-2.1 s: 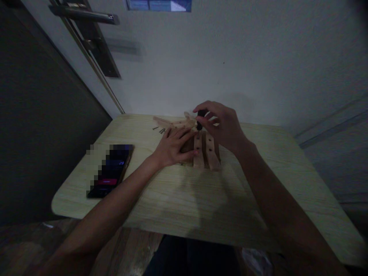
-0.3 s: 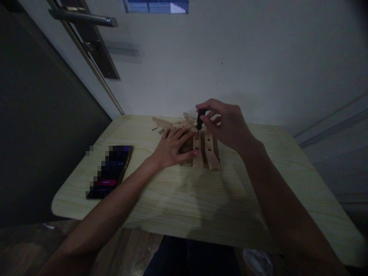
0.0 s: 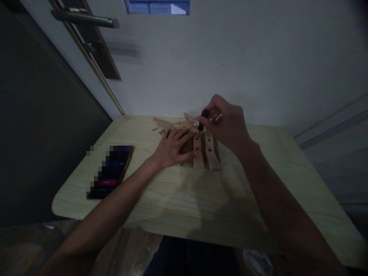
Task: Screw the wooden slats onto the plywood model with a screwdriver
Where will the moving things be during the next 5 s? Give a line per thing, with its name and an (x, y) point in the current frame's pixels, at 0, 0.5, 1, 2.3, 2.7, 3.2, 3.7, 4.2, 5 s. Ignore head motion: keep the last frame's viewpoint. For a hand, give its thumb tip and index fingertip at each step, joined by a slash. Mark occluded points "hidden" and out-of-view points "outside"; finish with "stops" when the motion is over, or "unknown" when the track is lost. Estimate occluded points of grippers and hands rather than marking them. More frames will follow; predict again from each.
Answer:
right hand: (197, 118)/(201, 110) (200, 114)/(190, 111) (196, 116)/(193, 117) (201, 118)/(198, 112) (201, 117)/(202, 115) (203, 119)/(205, 114) (202, 118)/(205, 116) (202, 118)/(193, 109) (196, 120)/(190, 111)

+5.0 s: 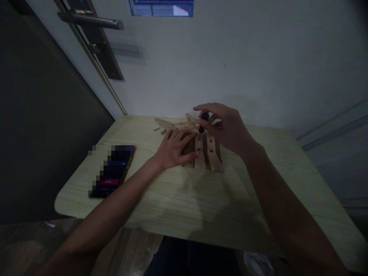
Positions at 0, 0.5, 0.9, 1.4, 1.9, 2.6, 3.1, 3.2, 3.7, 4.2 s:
right hand: (198, 121)/(192, 112) (193, 126)/(195, 124) (191, 123)/(196, 120) (198, 122)/(191, 115) (199, 116)/(191, 113) (197, 121)/(191, 115) (190, 123)/(194, 118) (191, 122)/(196, 121) (194, 128)/(191, 118) (189, 125)/(195, 117)

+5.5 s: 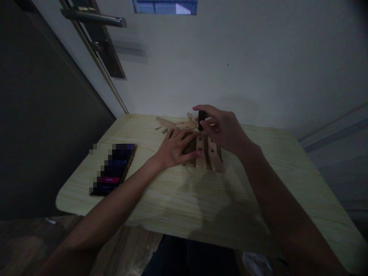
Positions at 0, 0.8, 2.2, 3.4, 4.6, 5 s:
right hand: (197, 122)/(191, 112) (198, 120)/(192, 113) (200, 116)/(196, 112) (199, 118)/(199, 115) (199, 120)/(199, 116) (196, 120)/(203, 118)

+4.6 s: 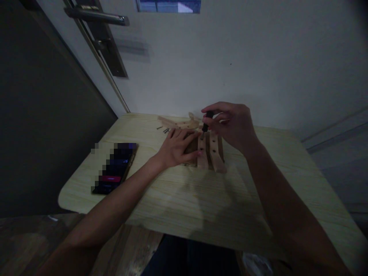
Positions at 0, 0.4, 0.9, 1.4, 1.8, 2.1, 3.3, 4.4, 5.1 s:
left hand: (202, 154)/(201, 134) (203, 154)/(201, 134) (203, 154)/(201, 135) (203, 154)/(201, 134) (202, 154)/(201, 135) (203, 153)/(201, 134) (203, 153)/(201, 134) (202, 153)/(200, 133) (155, 125)/(155, 129)
right hand: (202, 120)/(202, 115) (199, 119)/(205, 117) (202, 124)/(199, 115) (201, 123)/(201, 116) (200, 124)/(204, 116) (197, 120)/(204, 116) (204, 119)/(198, 114) (199, 118)/(209, 127) (200, 114)/(208, 126)

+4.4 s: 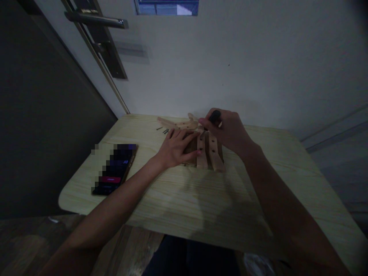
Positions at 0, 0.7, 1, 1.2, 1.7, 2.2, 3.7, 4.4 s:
black-handled screwdriver: (212, 120) (210, 120) (202, 123) (202, 124) (204, 122) (223, 125) (224, 131) (225, 130)
left hand: (202, 154)/(199, 134) (154, 126)/(155, 130) (166, 133)/(163, 133) (163, 133)/(162, 134) (156, 132)/(159, 133) (194, 127)/(198, 130) (202, 146)/(204, 146) (200, 148)/(202, 148)
right hand: (199, 119)/(208, 127) (199, 115)/(207, 127) (192, 123)/(197, 127) (193, 123)/(197, 128) (195, 121)/(199, 126) (215, 118)/(222, 127) (227, 128)/(232, 121) (230, 127)/(234, 120)

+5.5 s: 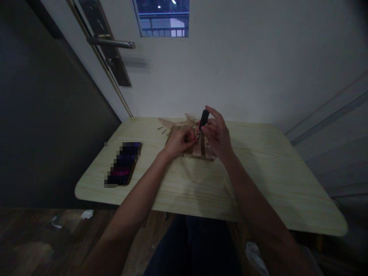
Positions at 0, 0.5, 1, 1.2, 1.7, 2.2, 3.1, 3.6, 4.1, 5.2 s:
left hand: (198, 141)/(191, 141) (197, 141)/(195, 139) (197, 142)/(198, 138) stops

